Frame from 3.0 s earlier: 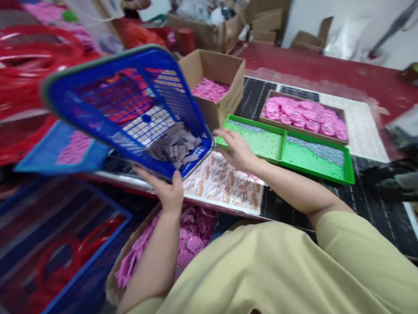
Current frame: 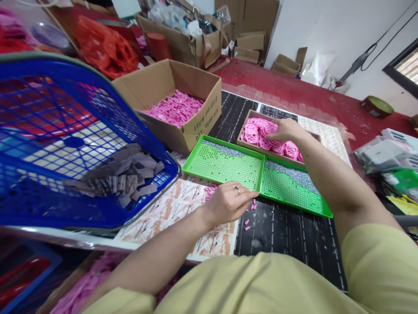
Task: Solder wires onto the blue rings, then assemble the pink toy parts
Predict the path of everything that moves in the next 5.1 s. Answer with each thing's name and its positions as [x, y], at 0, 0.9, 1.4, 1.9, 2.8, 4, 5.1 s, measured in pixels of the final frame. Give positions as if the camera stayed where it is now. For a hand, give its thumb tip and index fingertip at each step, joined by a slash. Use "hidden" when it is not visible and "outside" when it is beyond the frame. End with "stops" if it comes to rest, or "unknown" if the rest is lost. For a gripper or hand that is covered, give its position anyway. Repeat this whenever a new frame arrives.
pink toy shell: hidden [276, 113] [273, 115] [270, 116] [274, 246] [314, 241] [317, 251]
left hand: [250, 197]/[259, 195] [251, 199]/[258, 198] [250, 197]/[257, 197] [247, 191]/[253, 190] [247, 216]/[254, 209] [274, 265]/[280, 225] [274, 253]/[278, 218]
right hand: [263, 137]/[269, 123] [269, 122]/[274, 111] unknown

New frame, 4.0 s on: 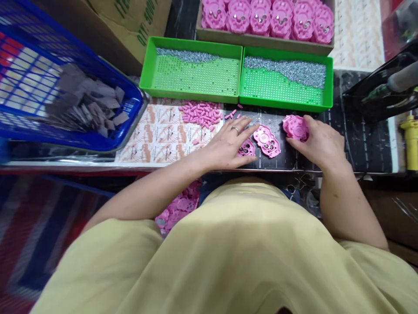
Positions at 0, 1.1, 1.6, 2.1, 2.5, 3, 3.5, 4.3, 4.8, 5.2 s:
pink toy shell: [246, 147] [241, 142] [235, 142] [235, 144] [235, 141] [232, 140] [232, 140] [236, 140] stops
pink toy shell: [295, 128] [297, 135] [280, 146] stops
left hand: [256, 160]/[262, 127] [252, 147]/[257, 117] [243, 160]/[239, 137] [243, 158]/[240, 138] [244, 160]/[239, 139] [236, 150]/[241, 147] [242, 154]/[245, 158] [245, 158]/[242, 142] stops
right hand: [286, 140]/[299, 120] [301, 131]/[302, 128] [247, 136]/[247, 138] unknown

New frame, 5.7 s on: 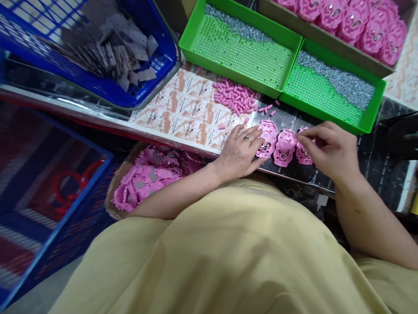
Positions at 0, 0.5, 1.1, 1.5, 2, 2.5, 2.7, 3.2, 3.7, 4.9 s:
small grey cover plate: hidden hidden hidden hidden [262, 155] [261, 143] [260, 148] stops
left hand: [266, 157]/[263, 143] [281, 169]/[289, 148] [155, 80]/[155, 76] [187, 69]/[173, 69] [265, 143]/[265, 139] [210, 103]/[215, 102] [126, 48]/[140, 52] [154, 50]/[147, 33] [240, 123]/[248, 118] [224, 162]/[229, 154]
right hand: [294, 138]/[294, 139] [296, 163]/[300, 139] [311, 155]/[326, 137] [304, 154]/[306, 145] [265, 163]/[266, 160] [266, 152]/[268, 149] [262, 152]/[265, 148] [269, 150]/[270, 146] [268, 151]/[271, 138] [275, 194]/[268, 191]

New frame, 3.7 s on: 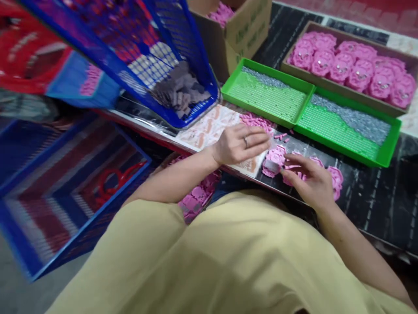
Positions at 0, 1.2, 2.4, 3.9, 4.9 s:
small grey cover plate: hidden hidden [283, 158] [293, 175] [293, 175]
left hand: [258, 146]/[266, 143] [241, 177]/[246, 171] [278, 161]/[285, 155] [207, 84]/[205, 83] [229, 92]/[229, 94]
right hand: [281, 171]/[284, 161] [287, 218]/[280, 213] [303, 201]/[302, 198] [305, 179]/[303, 176] [323, 188]/[321, 184]

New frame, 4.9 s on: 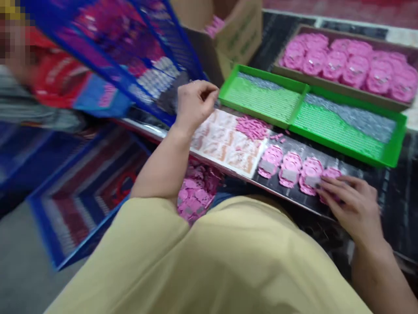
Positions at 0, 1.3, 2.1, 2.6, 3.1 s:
pink toy shell: [331, 181] [331, 181] [332, 184] [340, 172] [340, 170]
small grey cover plate: hidden [327, 155] [328, 191] [335, 179] [335, 177]
left hand: [219, 94]/[221, 97] [329, 146]/[322, 150] [327, 196]/[326, 183] [334, 184]/[331, 173] [335, 182]/[328, 173]
right hand: [319, 188]/[318, 184] [347, 180]/[342, 163] [416, 200]/outside outside unknown

